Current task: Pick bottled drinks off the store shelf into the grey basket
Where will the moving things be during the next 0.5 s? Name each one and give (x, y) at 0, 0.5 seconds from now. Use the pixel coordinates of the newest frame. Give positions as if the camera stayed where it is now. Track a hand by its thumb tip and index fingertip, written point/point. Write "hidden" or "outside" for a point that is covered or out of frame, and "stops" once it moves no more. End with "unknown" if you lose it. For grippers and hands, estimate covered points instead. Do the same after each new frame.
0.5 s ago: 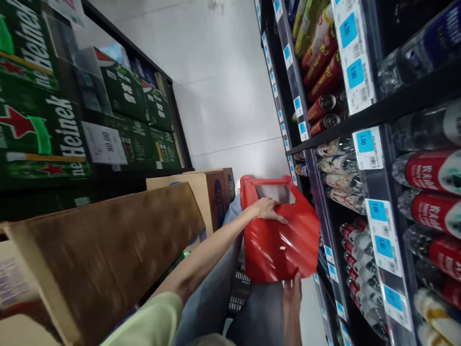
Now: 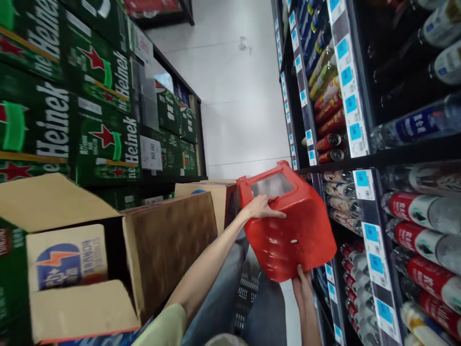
red plastic stool: (290, 226) (261, 171)
left hand: (286, 217)/(279, 199) (249, 152)/(246, 143)
right hand: (299, 262)/(301, 250) (267, 206)/(280, 200)

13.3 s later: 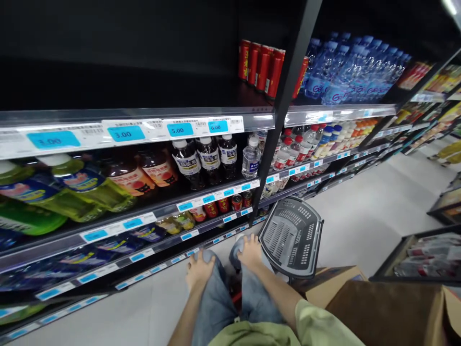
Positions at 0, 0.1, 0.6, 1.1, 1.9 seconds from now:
left hand: (211, 252)/(200, 247) (211, 253)/(201, 248) (206, 274)/(191, 270) (203, 275)/(189, 270) (197, 288)/(184, 279)
right hand: (238, 250)/(244, 236) (239, 249)/(245, 235) (255, 233)/(256, 232) (283, 266)/(285, 264) (266, 258)/(269, 258)

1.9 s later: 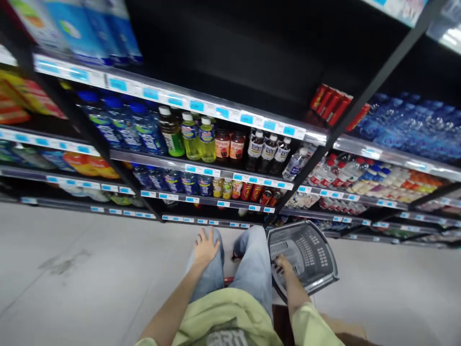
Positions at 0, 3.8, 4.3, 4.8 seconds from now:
left hand: (216, 240)/(210, 229) (253, 284)/(248, 262) (240, 260)/(249, 281) (239, 259)/(251, 276)
right hand: (271, 256)/(273, 257) (277, 243)/(274, 246) (274, 244)/(273, 246) (273, 244)/(272, 246)

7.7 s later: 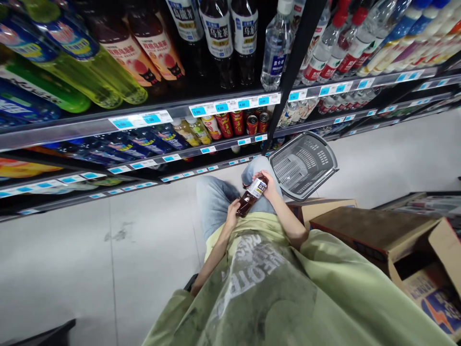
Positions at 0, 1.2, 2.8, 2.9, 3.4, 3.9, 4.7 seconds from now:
dark tea bottle with white label: (251, 195) (300, 166) (284, 186) (285, 185) (284, 191) stops
clear water bottle with dark blue label: (277, 50) (277, 50) (277, 50) (277, 50) (277, 50) (277, 50) (273, 33)
left hand: (241, 201)/(243, 203) (247, 196)/(247, 197) (244, 198)/(243, 201) (243, 199)/(242, 202) (244, 201)/(244, 202) (241, 144)/(245, 144) (282, 35)/(281, 3)
right hand: (260, 170)/(262, 173) (310, 164)/(312, 166) (287, 175)/(286, 179) (288, 169)/(286, 173) (245, 169)/(245, 161) (249, 167)/(252, 157) (249, 162)/(251, 155)

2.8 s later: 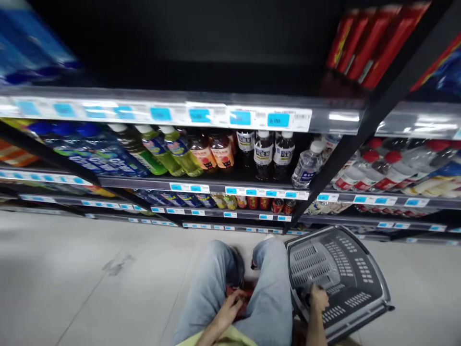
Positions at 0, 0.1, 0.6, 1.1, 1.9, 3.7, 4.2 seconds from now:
dark tea bottle with white label: (308, 296) (308, 297) (305, 306) stops
clear water bottle with dark blue label: (308, 165) (308, 165) (308, 165) (308, 165) (313, 155) (210, 300) (216, 301)
left hand: (248, 298)/(245, 299) (246, 299)/(244, 300) (245, 308)/(245, 304) (259, 243)/(264, 241) (319, 161)/(321, 143) unknown
right hand: (313, 278)/(312, 283) (317, 270)/(313, 274) (262, 252)/(265, 240) (266, 251)/(274, 238) (268, 245)/(273, 235) (205, 300)/(210, 295) (206, 326)/(207, 305)

